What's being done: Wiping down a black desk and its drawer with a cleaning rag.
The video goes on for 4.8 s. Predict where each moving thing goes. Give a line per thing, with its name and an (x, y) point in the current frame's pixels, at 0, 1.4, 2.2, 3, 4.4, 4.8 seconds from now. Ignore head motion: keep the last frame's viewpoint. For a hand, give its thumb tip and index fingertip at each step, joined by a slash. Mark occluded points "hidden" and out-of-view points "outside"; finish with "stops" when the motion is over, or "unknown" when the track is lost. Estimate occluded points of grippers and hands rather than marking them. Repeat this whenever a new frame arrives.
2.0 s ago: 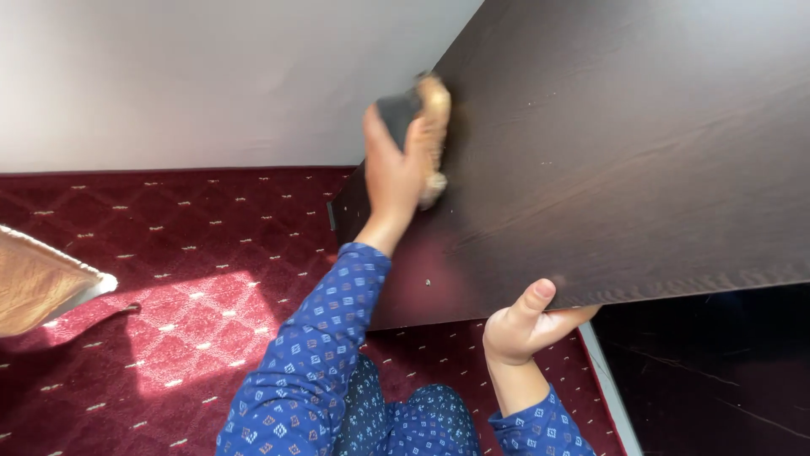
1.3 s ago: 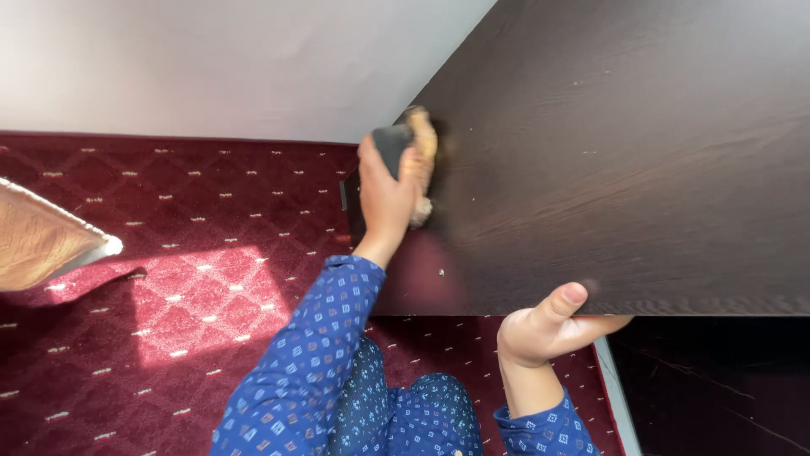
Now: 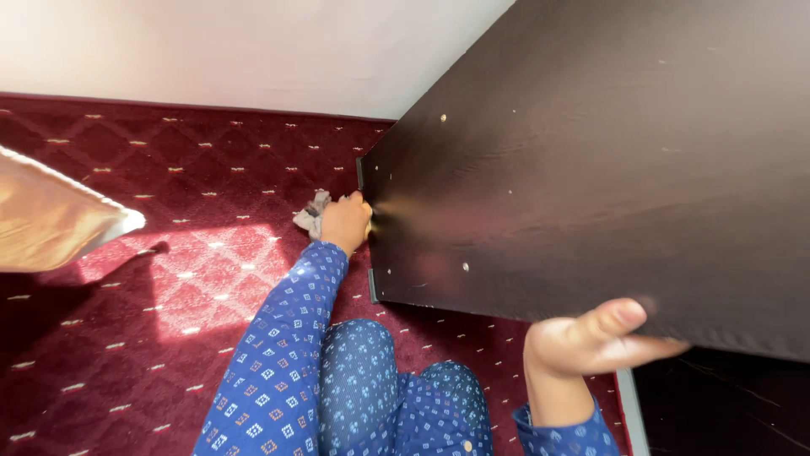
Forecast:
grey and beige cleaning rag: (323, 215) (429, 175) (453, 269) outside outside hidden
left hand: (360, 216)/(360, 212) (433, 173)/(412, 130) (458, 249)/(421, 219) outside unknown
right hand: (631, 314)/(715, 308) (605, 346)/(693, 339) (619, 347)/(687, 304) (645, 281)/(665, 256) (673, 318)/(696, 287) (651, 315)/(667, 287)

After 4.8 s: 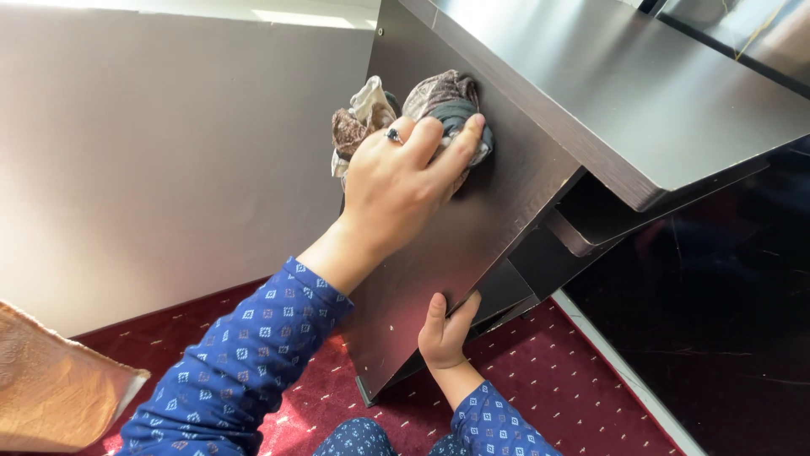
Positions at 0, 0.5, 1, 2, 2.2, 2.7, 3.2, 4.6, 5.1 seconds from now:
grey and beige cleaning rag: (424, 120) (359, 71) (455, 203) (430, 258) (377, 207) (352, 270) (403, 391) outside (799, 147)
black sliding desk drawer tray: (607, 215) (607, 215) (607, 215) (607, 215) (607, 215) (607, 215) (607, 215) (607, 215) (550, 329)
left hand: (461, 164)/(482, 114) (388, 70)/(390, 33) (473, 230)/(467, 184) (441, 279)/(424, 242) (380, 211)/(359, 182) (350, 263)/(328, 249) (386, 378)/(369, 329) (807, 246)/outside (529, 335)/(537, 338)
right hand: (435, 302)/(450, 281) (432, 301)/(450, 278) (433, 303)/(449, 282) (414, 309)/(444, 280) (416, 320)/(432, 297) (411, 310)/(427, 291) (458, 373)/(459, 311) outside (797, 195)/outside

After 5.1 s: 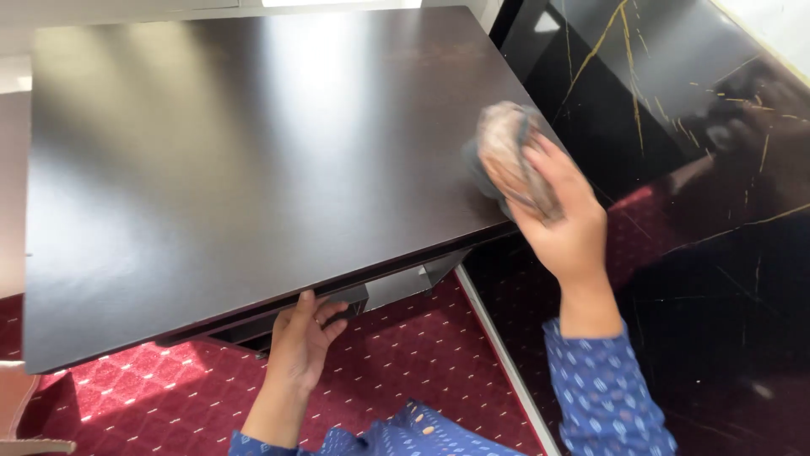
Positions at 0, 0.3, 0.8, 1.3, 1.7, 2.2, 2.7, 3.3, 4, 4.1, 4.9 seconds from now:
grey and beige cleaning rag: (509, 158) (571, 270) (598, 294) (540, 222) (538, 199) (352, 305) (407, 254) (604, 264) (491, 219) (565, 210) (502, 191)
black sliding desk drawer tray: (348, 285) (359, 265) (387, 283) (357, 301) (408, 297) (417, 294) (392, 307) (401, 302) (401, 299) (399, 300) (411, 300)
left hand: (310, 288)/(326, 291) (330, 279)/(337, 277) (410, 358)/(432, 359) (357, 427)/(359, 406) (244, 368)/(254, 330) (261, 385)/(246, 334) (251, 381)/(238, 333) (258, 376)/(247, 327) (256, 374)/(243, 330) (256, 373)/(243, 328) (268, 368)/(259, 325)
right hand: (511, 200)/(529, 150) (568, 298)/(595, 258) (589, 313)/(623, 276) (543, 240)/(569, 197) (527, 223)/(544, 189) (399, 325)/(366, 316) (429, 298)/(408, 275) (591, 283)/(611, 252) (500, 246)/(500, 218) (552, 219)/(559, 192) (512, 208)/(498, 188)

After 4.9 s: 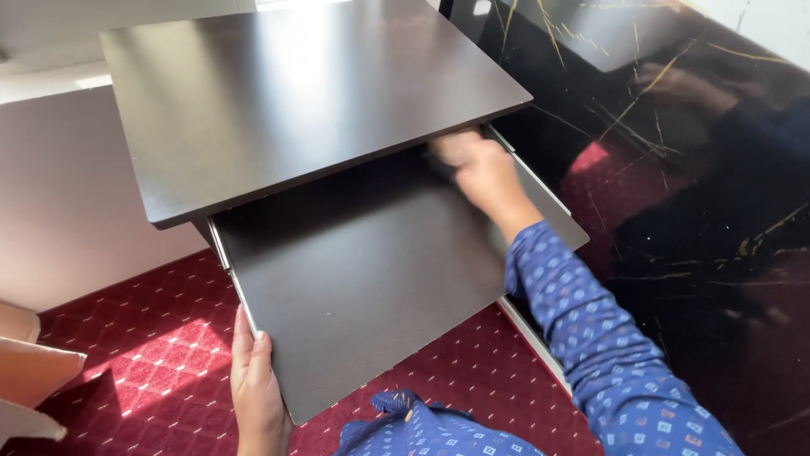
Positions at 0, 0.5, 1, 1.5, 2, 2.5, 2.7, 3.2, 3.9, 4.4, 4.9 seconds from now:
grey and beige cleaning rag: (453, 149) (352, 196) (421, 228) (545, 266) (475, 289) (434, 247) (422, 238) (535, 100) (280, 115) (499, 68) (176, 173)
black sliding desk drawer tray: (386, 260) (395, 259) (389, 254) (388, 239) (379, 222) (387, 204) (386, 200) (371, 204) stops
left hand: (261, 335)/(249, 302) (256, 327)/(250, 297) (235, 315)/(237, 288) (344, 334)/(304, 283) (343, 301)/(299, 229) (317, 243)/(292, 200) (307, 230)/(290, 205) (309, 227)/(294, 208) (303, 230)/(297, 203) (290, 230)/(298, 204) (307, 234)/(292, 209)
right hand: (465, 163)/(448, 147) (365, 219)/(355, 202) (447, 262)/(432, 242) (550, 281)/(586, 247) (486, 291)/(497, 228) (437, 246)/(454, 184) (428, 241)/(448, 178) (545, 99)/(544, 67) (269, 121)/(254, 91) (503, 63)/(515, 34) (210, 157)/(168, 123)

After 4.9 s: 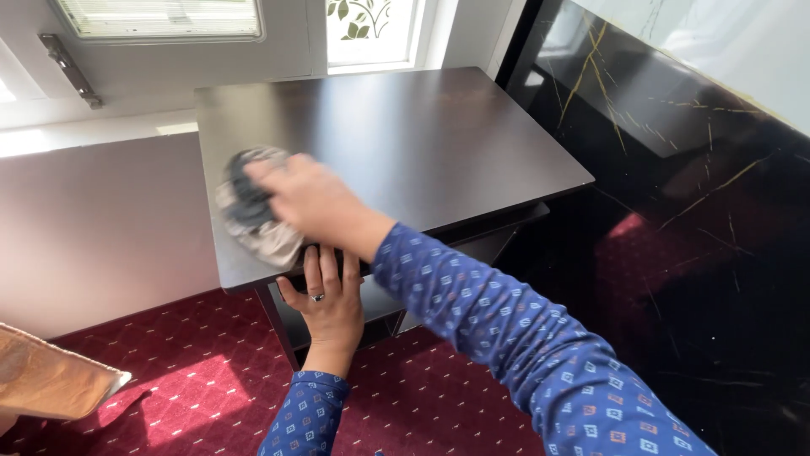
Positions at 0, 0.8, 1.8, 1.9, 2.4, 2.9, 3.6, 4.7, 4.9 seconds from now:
grey and beige cleaning rag: (258, 205) (471, 103) (384, 397) outside outside outside outside outside outside
left hand: (355, 269)/(346, 245) (356, 269)/(355, 250) outside/(364, 440) outside outside outside outside unknown
right hand: (286, 194)/(260, 164) (485, 92)/(480, 83) (397, 369)/(356, 340) (393, 435)/(356, 418) outside outside outside outside outside

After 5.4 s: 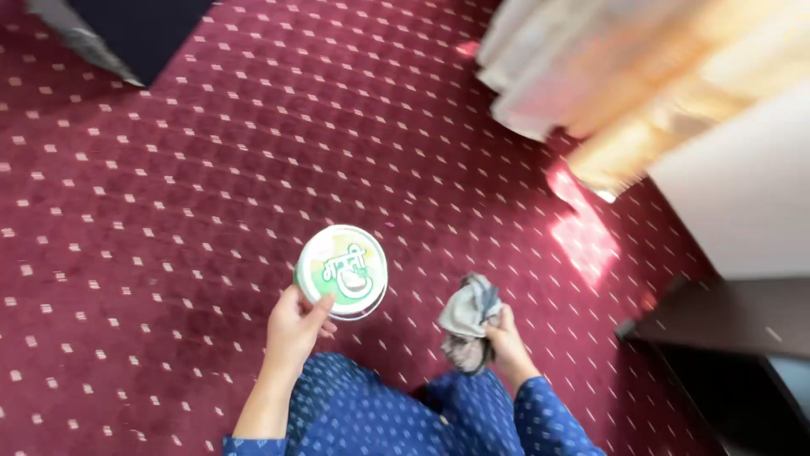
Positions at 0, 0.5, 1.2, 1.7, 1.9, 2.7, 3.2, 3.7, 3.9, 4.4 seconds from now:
grey and beige cleaning rag: (470, 323) (513, 368) (533, 409) (564, 440) (555, 392) (575, 409) (580, 409) (580, 413) (582, 413) outside
green and yellow plastic tub: (342, 272) (494, 439) (508, 391) outside outside (549, 402) (533, 455) (523, 345) (507, 303) outside
left hand: (334, 296)/(325, 301) (474, 425)/(447, 414) (484, 404)/(459, 389) outside/(480, 450) outside (511, 420)/(509, 392) (540, 424)/(505, 388) (474, 322)/(486, 328) (462, 311)/(461, 304) outside/(618, 413)
right hand: (478, 327)/(485, 303) (528, 385)/(555, 353) (555, 440)/(565, 408) outside/(649, 426) (580, 416)/(603, 377) (556, 420)/(581, 384) (563, 444)/(598, 385) (552, 451)/(583, 417) outside/(603, 425) outside

